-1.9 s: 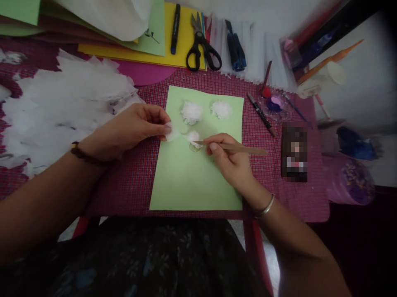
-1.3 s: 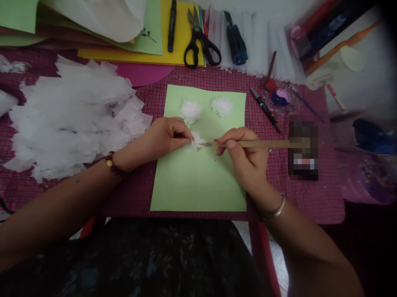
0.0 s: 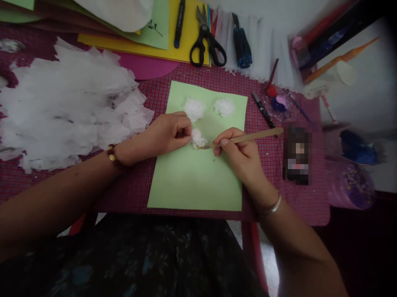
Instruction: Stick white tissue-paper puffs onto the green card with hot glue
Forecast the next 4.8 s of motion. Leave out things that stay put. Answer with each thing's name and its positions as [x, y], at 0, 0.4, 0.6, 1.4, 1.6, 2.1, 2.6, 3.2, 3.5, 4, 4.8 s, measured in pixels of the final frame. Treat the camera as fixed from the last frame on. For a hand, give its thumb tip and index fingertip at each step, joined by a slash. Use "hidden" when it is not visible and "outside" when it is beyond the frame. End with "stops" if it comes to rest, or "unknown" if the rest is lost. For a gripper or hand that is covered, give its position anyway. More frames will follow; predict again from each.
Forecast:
pointed wooden stick: [242, 139] [237, 137] [234, 135] [233, 136] [235, 134] [234, 134] [244, 131] [239, 129] [239, 129] [251, 131] [241, 134]
white tissue piece: hidden hidden hidden hidden hidden hidden [203, 137] [194, 138] [198, 149] [204, 142] hidden
left hand: [189, 138]/[185, 139] [187, 136]/[187, 137] [187, 139]/[189, 140] [150, 144]/[155, 146] [121, 111]/[129, 115] [122, 106]/[125, 110] [195, 132]/[193, 135] [189, 139]/[188, 140] [198, 149]/[195, 153] [198, 139]/[196, 144] [190, 127]/[187, 130]
right hand: [219, 138]/[216, 144] [215, 135]/[212, 140] [214, 133]/[210, 137] [212, 134]/[209, 137] [213, 134]/[210, 137] [214, 134]/[211, 137] [223, 128]/[223, 136] [221, 127]/[219, 135] [219, 127]/[218, 133] [228, 127]/[228, 137] [219, 132]/[217, 138]

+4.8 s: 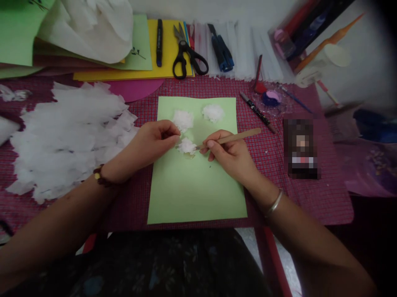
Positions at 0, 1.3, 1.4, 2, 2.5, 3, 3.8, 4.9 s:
pointed wooden stick: [230, 139] [234, 135] [233, 139] [233, 137] [224, 141] [234, 141] [203, 162] [235, 136]
white tissue piece: hidden [133, 122] [160, 122] [183, 145] [183, 149] [187, 147] hidden hidden
left hand: [180, 139]/[178, 141] [143, 122]/[139, 126] [156, 123]/[153, 127] [180, 145]/[177, 145] [178, 150]/[181, 150] [184, 150]/[181, 146] [172, 142]/[174, 141] [121, 140]/[122, 144]
right hand: [207, 140]/[208, 146] [213, 134]/[214, 142] [208, 140]/[209, 148] [217, 134]/[214, 141] [206, 141]/[203, 145] [214, 138]/[209, 145] [201, 166]/[194, 169] [216, 135]/[211, 143]

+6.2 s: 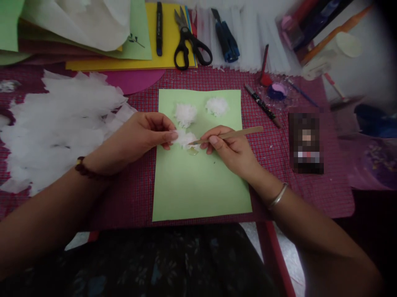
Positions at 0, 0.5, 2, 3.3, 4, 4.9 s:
pointed wooden stick: [226, 135] [238, 135] [248, 131] [236, 134] [230, 145] [226, 143]
white tissue piece: [181, 138] [190, 151] hidden hidden hidden hidden
white tissue piece: hidden hidden hidden [167, 141] [159, 140] [169, 150]
left hand: [181, 138]/[175, 139] [183, 156]/[181, 160] [96, 86]/[96, 88] [167, 139]/[162, 139] [158, 134]/[154, 135] [166, 143]/[164, 150]
right hand: [208, 136]/[203, 144] [220, 134]/[214, 144] [230, 131]/[224, 139] [220, 133]/[216, 139] [212, 145]/[207, 149] [210, 142]/[205, 146]

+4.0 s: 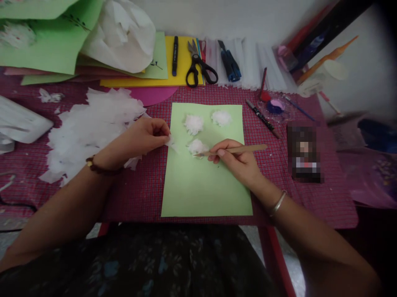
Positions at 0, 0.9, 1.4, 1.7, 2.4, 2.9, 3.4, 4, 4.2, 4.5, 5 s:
pointed wooden stick: [232, 150] [229, 149] [235, 145] [238, 145] [240, 146] [242, 145] [234, 155] [237, 150] [230, 153] [228, 151] [232, 146]
white tissue piece: [173, 144] [180, 153] stops
white tissue piece: hidden hidden hidden hidden hidden [174, 128] [210, 156] [178, 122] [176, 124] [173, 130] [198, 149]
left hand: [171, 139]/[167, 140] [177, 147]/[175, 153] [161, 136]/[169, 139] [117, 100]/[120, 105] [148, 123]/[149, 128] [171, 127]/[168, 129] [212, 155]/[207, 157] [176, 119]/[171, 120] [176, 123]/[173, 124] [173, 130]/[171, 129] [193, 154]/[191, 154]
right hand: [217, 150]/[213, 153] [216, 147]/[210, 151] [221, 143]/[218, 147] [222, 143]/[218, 147] [222, 143]/[219, 147] [229, 140]/[222, 141] [213, 159]/[220, 154] [226, 148]/[217, 153] [215, 155]/[210, 158] [217, 151]/[210, 153] [222, 145]/[215, 147]

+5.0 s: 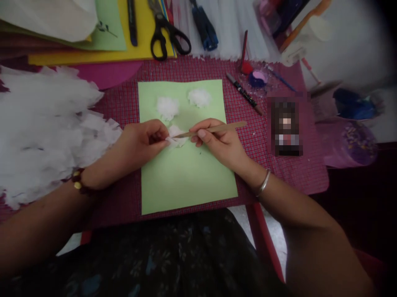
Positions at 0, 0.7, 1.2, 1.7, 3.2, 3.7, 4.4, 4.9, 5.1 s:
pointed wooden stick: [210, 130] [195, 155] [228, 127] [218, 125] [209, 127] [216, 123] stops
white tissue piece: hidden hidden hidden hidden hidden hidden hidden [84, 98] [78, 93]
left hand: [169, 144]/[167, 144] [160, 133]/[158, 132] [151, 132]/[151, 135] [151, 131]/[151, 134] [151, 131]/[150, 134] [144, 139]/[152, 140] [90, 127]/[100, 124] [82, 123]/[88, 125] [70, 116]/[79, 116]
right hand: [197, 130]/[191, 133] [188, 154]/[181, 158] [211, 127]/[203, 138] [203, 123]/[198, 134] [194, 126]/[190, 134] [204, 124]/[198, 133] stops

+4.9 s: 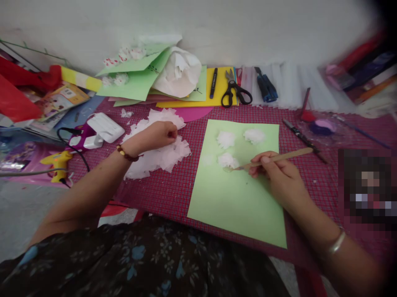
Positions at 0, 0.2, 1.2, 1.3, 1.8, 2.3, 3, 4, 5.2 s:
pointed wooden stick: [274, 159] [274, 158] [275, 158] [280, 159] [263, 173] [265, 179] [266, 175] [263, 172] [268, 183]
white tissue piece: [178, 125] [179, 123] [217, 152] [221, 154] [238, 167] [239, 173] [212, 150] [227, 163] hidden
left hand: [172, 139]/[173, 140] [171, 135]/[173, 135] [218, 152]/[216, 152] [222, 154]/[220, 155] [231, 164]/[234, 169] [236, 174]/[235, 172] [213, 150]/[211, 150] [223, 164]/[222, 166] [209, 136]/[206, 140]
right hand: [260, 156]/[253, 163] [260, 156]/[252, 163] [265, 154]/[256, 161] [269, 154]/[258, 160] [241, 171]/[243, 173] [240, 173]/[241, 176] [251, 172]/[246, 172] [251, 170]/[244, 171] [251, 176]/[245, 177]

